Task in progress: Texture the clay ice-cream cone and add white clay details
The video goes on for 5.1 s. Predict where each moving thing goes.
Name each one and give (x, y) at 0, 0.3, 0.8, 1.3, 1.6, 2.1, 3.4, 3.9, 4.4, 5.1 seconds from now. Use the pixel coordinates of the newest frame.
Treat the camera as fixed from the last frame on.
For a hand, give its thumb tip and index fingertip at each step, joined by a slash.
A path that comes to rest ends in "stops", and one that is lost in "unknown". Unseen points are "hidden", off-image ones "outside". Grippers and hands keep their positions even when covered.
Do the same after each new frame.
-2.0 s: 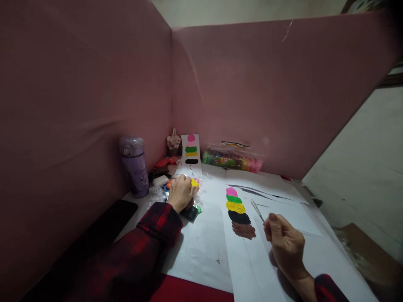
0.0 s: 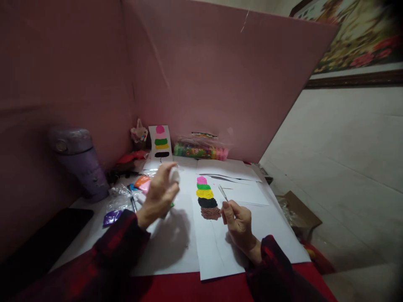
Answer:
wrapped white clay block: (174, 176) (198, 203) (202, 207) (207, 210) hidden hidden (134, 178) stops
white clay in clear zip bag: hidden (142, 200) (142, 200) (142, 200) hidden hidden (210, 208) (208, 210) (206, 208) (207, 201)
pink clay packet: (145, 186) (145, 186) (145, 186) (145, 186) (145, 186) (148, 186) (165, 193) stops
left hand: (173, 182)/(176, 164) (199, 209)/(205, 186) (212, 220)/(222, 206) (203, 199)/(196, 202) (151, 169)/(152, 171) (141, 190)/(143, 191) (203, 214)/(209, 207) (202, 213)/(210, 210) (196, 209)/(208, 210) (207, 213)/(206, 213)
right hand: (224, 204)/(224, 220) (217, 215)/(211, 216) (208, 217)/(209, 217) (212, 213)/(210, 211) (207, 219)/(204, 216) (206, 224)/(204, 230) (218, 202)/(213, 210) (214, 203)/(212, 214) (214, 204)/(212, 213) (215, 214)/(210, 218)

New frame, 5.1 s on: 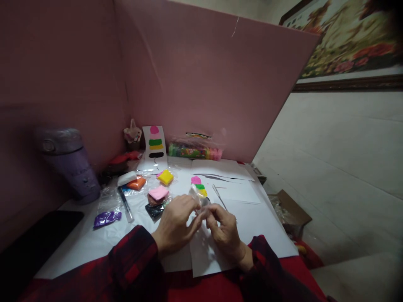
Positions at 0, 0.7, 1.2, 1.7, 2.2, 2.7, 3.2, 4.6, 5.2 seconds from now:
white clay in clear zip bag: (200, 200) (200, 203) (196, 202) (196, 205) (192, 210) (194, 211) (192, 206) (172, 193) (175, 194)
left hand: (199, 211)/(199, 212) (194, 212)/(194, 219) (194, 212)/(194, 221) (193, 199)/(193, 192) (199, 204)/(190, 196) (201, 206)/(192, 201) (195, 199)/(187, 197) (183, 187)/(173, 186) (186, 189)/(175, 187)
right hand: (207, 212)/(203, 216) (209, 211)/(207, 218) (204, 215)/(195, 208) (207, 207)/(199, 202) (201, 216)/(194, 212) (203, 217)/(201, 220) (203, 210)/(202, 212) (218, 200)/(217, 199) (219, 200)/(209, 195)

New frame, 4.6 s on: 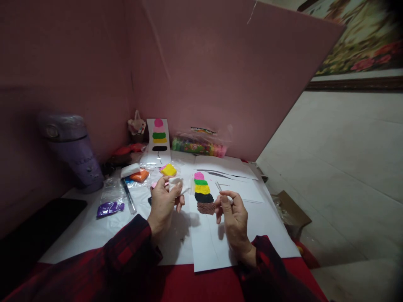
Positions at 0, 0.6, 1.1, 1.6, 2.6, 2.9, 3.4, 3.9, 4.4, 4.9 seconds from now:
white clay in clear zip bag: (177, 186) (180, 188) (187, 193) (192, 196) (190, 197) (188, 195) (177, 183) (193, 197) (195, 200) (197, 199)
left hand: (187, 181)/(177, 180) (190, 183)/(179, 182) (194, 187)/(185, 186) (197, 193)/(190, 191) (197, 192)/(189, 191) (195, 190)/(186, 190) (188, 180)/(178, 179) (199, 195)/(189, 191) (201, 201)/(191, 194) (196, 201)/(196, 197)
right hand: (223, 196)/(221, 196) (223, 196)/(213, 191) (215, 202)/(209, 206) (206, 206)/(203, 203) (207, 207)/(206, 211) (212, 202)/(212, 210) (211, 201)/(207, 202) (207, 204)/(206, 207) (211, 200)/(210, 202) (205, 207)/(202, 198)

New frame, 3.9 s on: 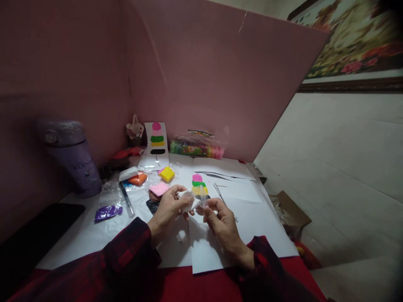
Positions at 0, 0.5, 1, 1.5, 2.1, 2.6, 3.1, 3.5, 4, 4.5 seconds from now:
white clay in clear zip bag: (191, 199) (193, 202) (195, 201) (199, 205) (201, 221) (196, 221) (197, 226) stops
left hand: (197, 196)/(187, 193) (198, 202)/(189, 196) (194, 203)/(194, 199) (198, 208)/(200, 205) (201, 205)/(199, 208) (203, 205)/(198, 208) (205, 212)/(200, 210) (205, 212)/(198, 211) (204, 208)/(199, 212) (204, 212)/(200, 213)
right hand: (204, 205)/(204, 208) (208, 202)/(208, 203) (203, 209)/(200, 200) (209, 204)/(207, 192) (208, 206)/(205, 216) (206, 206)/(206, 212) (204, 208)/(203, 212) (201, 211)/(203, 214) stops

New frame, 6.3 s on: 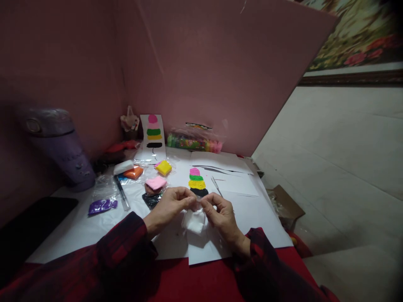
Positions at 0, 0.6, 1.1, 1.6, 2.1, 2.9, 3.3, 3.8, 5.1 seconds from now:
left hand: (203, 199)/(197, 204) (203, 204)/(197, 204) (203, 206)/(200, 208) (203, 207)/(199, 208) (202, 208)/(199, 207) stops

